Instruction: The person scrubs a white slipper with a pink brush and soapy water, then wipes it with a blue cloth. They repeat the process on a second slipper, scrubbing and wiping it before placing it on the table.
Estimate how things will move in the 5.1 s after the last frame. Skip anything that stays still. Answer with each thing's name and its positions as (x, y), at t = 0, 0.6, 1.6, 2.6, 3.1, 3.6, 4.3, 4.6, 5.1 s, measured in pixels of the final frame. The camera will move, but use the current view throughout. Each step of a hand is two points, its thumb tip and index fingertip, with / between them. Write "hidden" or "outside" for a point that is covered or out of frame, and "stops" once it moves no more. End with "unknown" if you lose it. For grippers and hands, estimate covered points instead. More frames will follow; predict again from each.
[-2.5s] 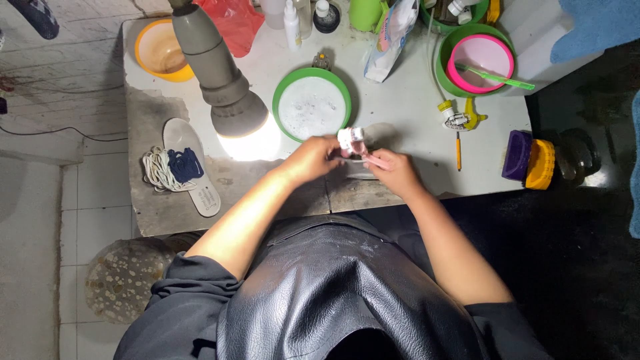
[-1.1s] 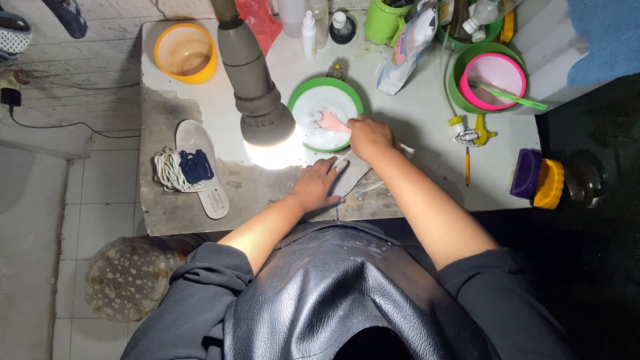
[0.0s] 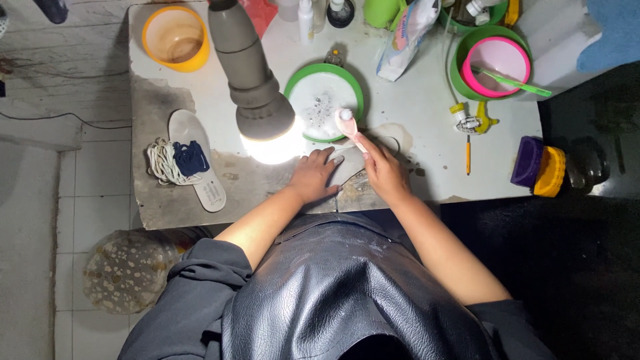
pink brush: (357, 139) (391, 162) (397, 166) (363, 179) (395, 165) (384, 160) (406, 154) (373, 167) (406, 159)
white insole with grey underside: (349, 163) (356, 163) (359, 160) (365, 159) (357, 162) stops
right hand: (368, 155)/(358, 135) (402, 185)/(388, 165) (410, 191)/(396, 167) (374, 202)/(360, 182) (407, 190)/(393, 169) (395, 186)/(383, 164) (411, 174)/(404, 151) (385, 186)/(373, 170) (414, 179)/(405, 161)

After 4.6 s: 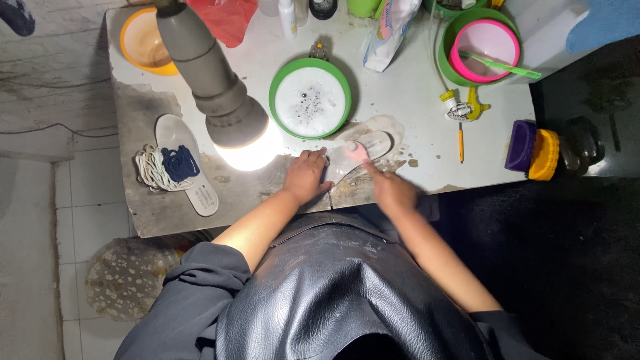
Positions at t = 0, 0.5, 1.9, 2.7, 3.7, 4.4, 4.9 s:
pink brush: (365, 162) (398, 152) (360, 177) (348, 166) (413, 155) (365, 177) (373, 167)
right hand: (378, 181)/(365, 165) (407, 172)/(397, 154) (374, 193)/(357, 179) (370, 184)/(351, 166) (423, 176)/(413, 155) (380, 194)/(363, 179) (385, 183)/(373, 173)

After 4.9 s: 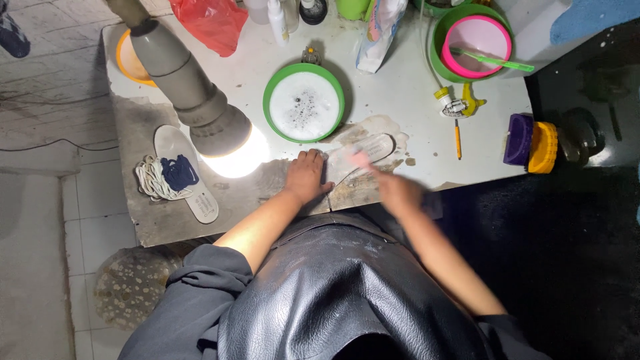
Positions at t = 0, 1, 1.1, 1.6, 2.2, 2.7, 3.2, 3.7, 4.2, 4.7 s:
pink brush: (369, 167) (400, 149) (385, 153) (360, 170) (388, 172) (402, 162) (402, 155) (389, 162) (366, 184) (359, 180)
right hand: (382, 183)/(369, 173) (412, 164)/(399, 147) (396, 171)/(381, 152) (374, 186)/(361, 175) (401, 188)/(387, 170) (413, 179)/(401, 166) (413, 172)/(402, 157) (404, 181)/(389, 162) (379, 197)/(360, 181) (373, 193)/(355, 181)

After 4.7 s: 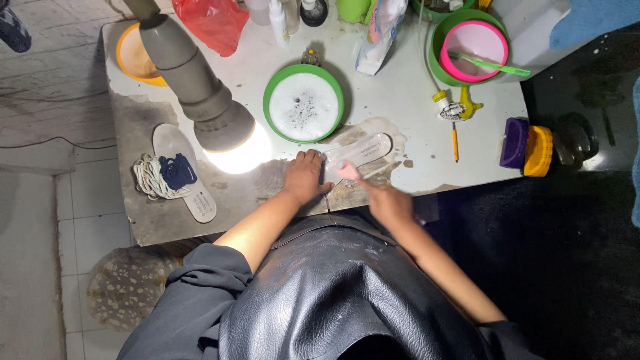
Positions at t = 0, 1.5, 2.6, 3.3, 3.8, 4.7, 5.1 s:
pink brush: (358, 180) (408, 153) (354, 179) (396, 144) (385, 152) (415, 149) (407, 145)
left hand: (330, 188)/(318, 161) (329, 187)/(316, 161) (330, 187)/(317, 161) (330, 186)/(318, 160) (331, 186)/(319, 160) (327, 184)/(318, 157) (335, 173)/(339, 159)
right hand: (372, 194)/(354, 182) (420, 172)/(408, 154) (367, 193)/(349, 180) (403, 159)/(392, 141) (397, 171)/(380, 149) (427, 169)/(418, 153) (417, 165)/(412, 149)

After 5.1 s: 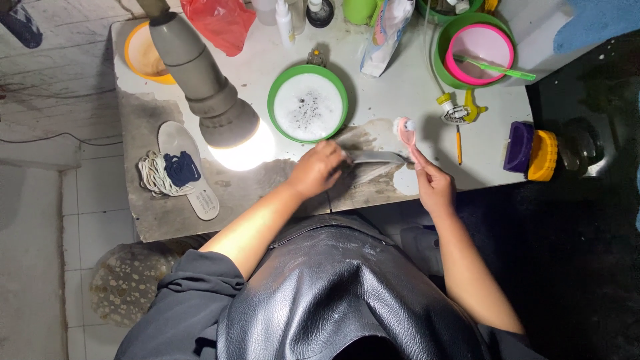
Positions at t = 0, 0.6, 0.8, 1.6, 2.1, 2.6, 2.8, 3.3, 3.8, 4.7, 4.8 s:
pink brush: (412, 147) (359, 183) (397, 169) (374, 164) (405, 158) (406, 151) (347, 178) (359, 173) (339, 135) (336, 113) (336, 113)
white insole with grey underside: (364, 158) (355, 159) (350, 160) (347, 160) (347, 161) (350, 161) (352, 158) (348, 159) (338, 167) (405, 179) (405, 179)
left hand: (339, 173)/(343, 160) (327, 187)/(321, 156) (325, 188)/(318, 159) (323, 187)/(317, 161) (323, 187)/(316, 161) (323, 188)/(315, 162) (323, 188)/(315, 162) (323, 187)/(318, 161) (327, 185)/(322, 157) (444, 168)/(452, 160) (486, 166)/(497, 156)
right hand: (421, 167)/(416, 151) (374, 199)/(358, 185) (408, 187)/(396, 169) (386, 180)/(376, 172) (415, 178)/(404, 165) (416, 169)/(404, 152) (362, 192)/(350, 185) (371, 189)/(362, 181) (349, 153)/(337, 128) (516, 126)/(549, 110) (608, 133)/(635, 126)

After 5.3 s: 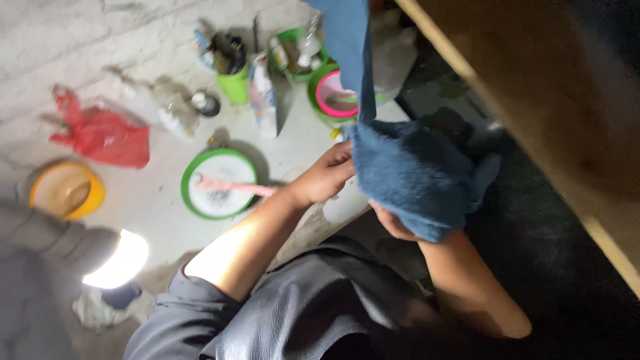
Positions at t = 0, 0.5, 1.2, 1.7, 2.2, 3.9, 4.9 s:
fluffy blue cloth: (418, 178) (416, 175) (323, 192) (324, 199) stops
blue cloth: (348, 45) (348, 45) (346, 94) (358, 73) (375, 129) (435, 2) outside
left hand: (377, 156)/(394, 152) (322, 164)/(330, 164) (320, 196)/(315, 174) (322, 146)/(321, 133) (363, 144)/(359, 122) unknown
right hand: (394, 170)/(399, 159) (402, 190)/(406, 180) (335, 129)/(336, 123) (376, 71)/(380, 50) (403, 101)/(416, 90) outside (450, 27)/outside

